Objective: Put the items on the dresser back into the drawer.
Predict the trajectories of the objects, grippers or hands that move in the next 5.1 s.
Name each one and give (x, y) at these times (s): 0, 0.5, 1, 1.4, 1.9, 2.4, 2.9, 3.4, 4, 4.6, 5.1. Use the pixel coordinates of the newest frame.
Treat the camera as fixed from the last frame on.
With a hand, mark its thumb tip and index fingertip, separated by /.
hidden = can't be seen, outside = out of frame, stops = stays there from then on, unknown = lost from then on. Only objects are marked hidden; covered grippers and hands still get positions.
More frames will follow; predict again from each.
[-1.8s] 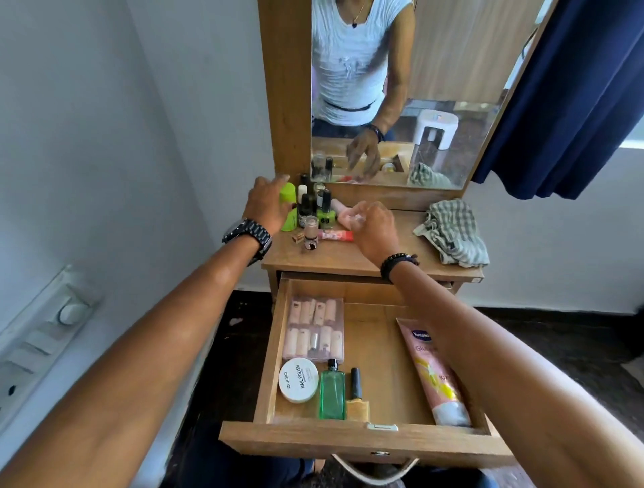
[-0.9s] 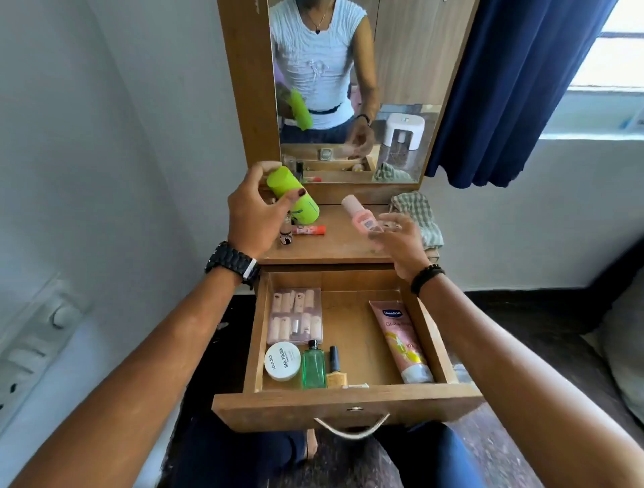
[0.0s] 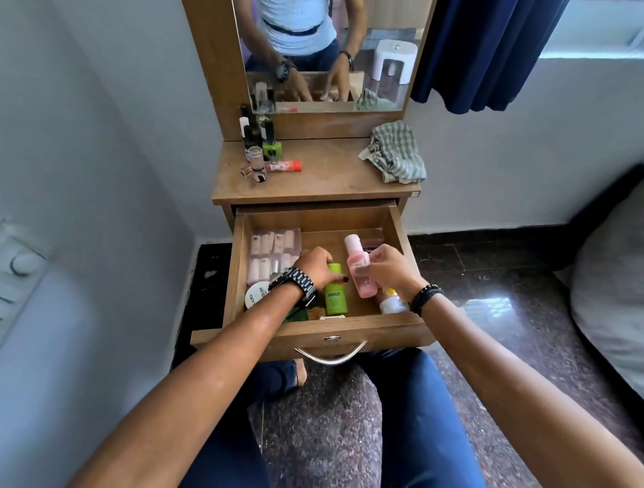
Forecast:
pink bottle with pale cap: (359, 267) (353, 288) stops
small nail polish with clear beige cap: (257, 165) (257, 165) (257, 165) (257, 165) (257, 165) (257, 160) (272, 178) (307, 228) stops
pink and orange lip balm tube: (285, 166) (285, 166) (285, 166) (285, 166) (285, 166) (284, 164) (315, 177) (351, 233) (355, 229) stops
slim peach bottle with black cap: (247, 171) (247, 171) (247, 171) (247, 171) (247, 171) (247, 171) (247, 171) (247, 171) (247, 171) (247, 171) (255, 161)
left hand: (348, 280)/(333, 273) (340, 291)/(333, 280) (340, 288)/(335, 272) (344, 290)/(339, 266) (285, 202)/(290, 190) (265, 161)/(248, 148) (282, 180)/(269, 171) (315, 236)/(311, 227) (306, 230)/(306, 219) (302, 225)/(302, 215) (261, 166)/(256, 159)
right hand: (350, 267)/(362, 270) (355, 282)/(357, 269) (352, 282)/(349, 267) (353, 291)/(354, 271) (308, 219)/(305, 211) (296, 165)/(285, 155) (330, 177)/(325, 175) (362, 238)/(359, 234) (355, 235)/(365, 231) (359, 230)/(354, 229) (280, 166)/(274, 163)

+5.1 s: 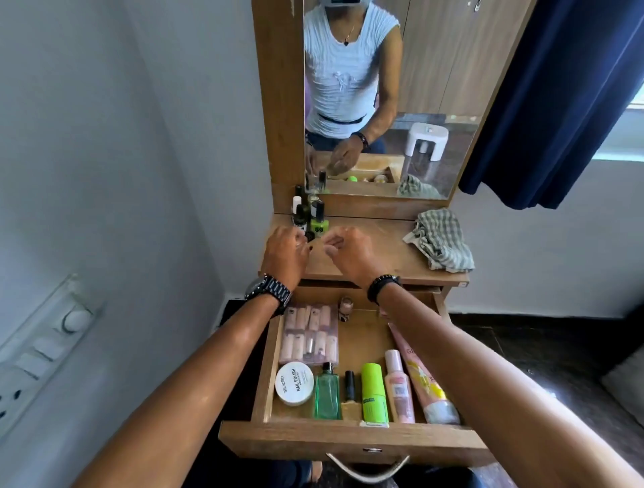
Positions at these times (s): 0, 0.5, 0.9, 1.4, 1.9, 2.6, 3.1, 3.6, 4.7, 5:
slim peach bottle with black cap: (304, 238) (302, 248) (323, 269) (325, 297) (324, 304) (362, 332) (372, 328) hidden (376, 323) (376, 323)
green nail polish with black cap: (320, 220) (319, 221) (347, 230) (372, 315) (359, 309) stops
left hand: (309, 243)/(305, 237) (300, 249)/(293, 237) (323, 273)/(315, 263) (327, 299)/(318, 295) (326, 303)/(316, 299) (350, 335)/(350, 324) (358, 336)/(365, 335) (372, 326)/(372, 324) (306, 233)/(301, 220) (303, 221)/(300, 201)
right hand: (328, 246)/(323, 243) (317, 233)/(322, 219) (343, 241)/(346, 233) (364, 322)/(373, 317) (362, 317)/(364, 308) (384, 328)/(374, 316) (385, 331)/(376, 329) (402, 323)/(396, 323) (331, 235)/(326, 216) (327, 224)/(323, 202)

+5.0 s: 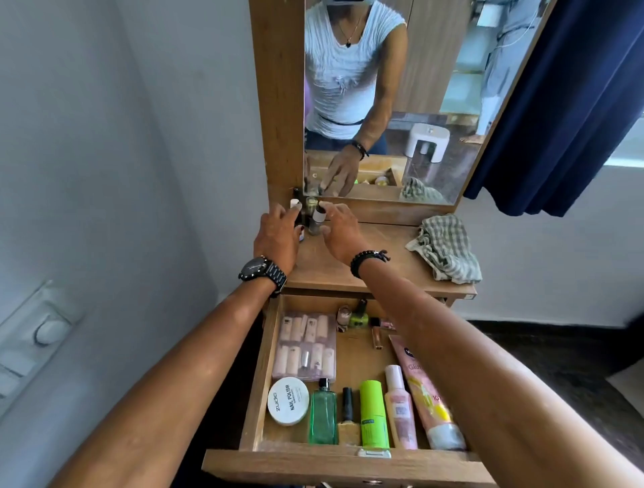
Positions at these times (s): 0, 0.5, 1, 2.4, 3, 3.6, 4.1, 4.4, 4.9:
dark labelled nail polish with black cap: (300, 227) (302, 252) (339, 340) (343, 336) stops
grey nail polish with white and black cap: (317, 219) (344, 244) (369, 340) (360, 332) stops
dark nail polish with pale pink cap: (295, 206) (295, 206) (295, 206) (295, 206) (296, 212) (345, 307) (347, 346) stops
dark nail polish with gold cap: (311, 207) (311, 207) (311, 207) (311, 207) (312, 216) (371, 307) (379, 353) (369, 348) (364, 347)
left hand: (301, 225)/(298, 204) (308, 244)/(300, 235) (347, 337)/(341, 325) (308, 242)/(310, 226) (295, 212)/(296, 204) (355, 308)/(344, 289) (354, 348)/(350, 330) (349, 346)/(349, 326) (334, 325)/(341, 300)
right hand: (326, 229)/(322, 206) (350, 242)/(356, 236) (370, 337)/(378, 330) (340, 251)/(329, 241) (320, 221)/(319, 212) (373, 299)/(380, 295) (379, 352)/(382, 342) (368, 346)/(372, 335) (387, 309)/(377, 299)

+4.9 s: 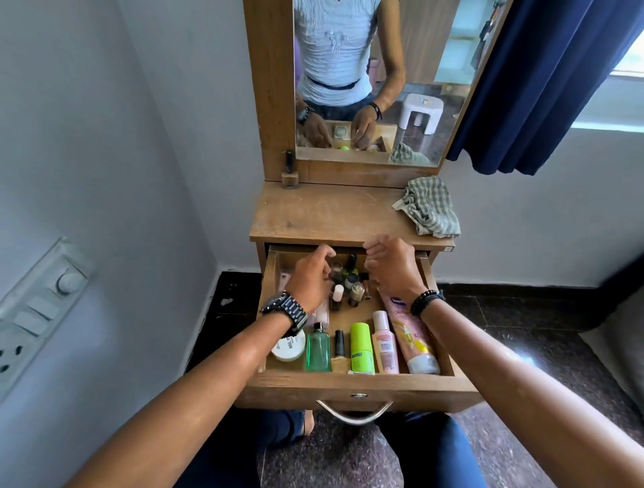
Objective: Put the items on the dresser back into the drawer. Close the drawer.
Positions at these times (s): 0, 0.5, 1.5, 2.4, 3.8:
square beige nail polish with black cap: (290, 172) (290, 172) (369, 287) (352, 307) hidden
wooden drawer with metal handle: (352, 330) (352, 330) (352, 330) (352, 330) (350, 267)
left hand: (327, 276)/(333, 254) (276, 178)/(273, 163) (325, 304)/(328, 283) (320, 323)/(320, 306) (340, 268)/(326, 223)
right hand: (374, 261)/(366, 252) (302, 174)/(294, 152) (370, 270)/(377, 263) (365, 299)/(361, 292) (365, 266)/(382, 236)

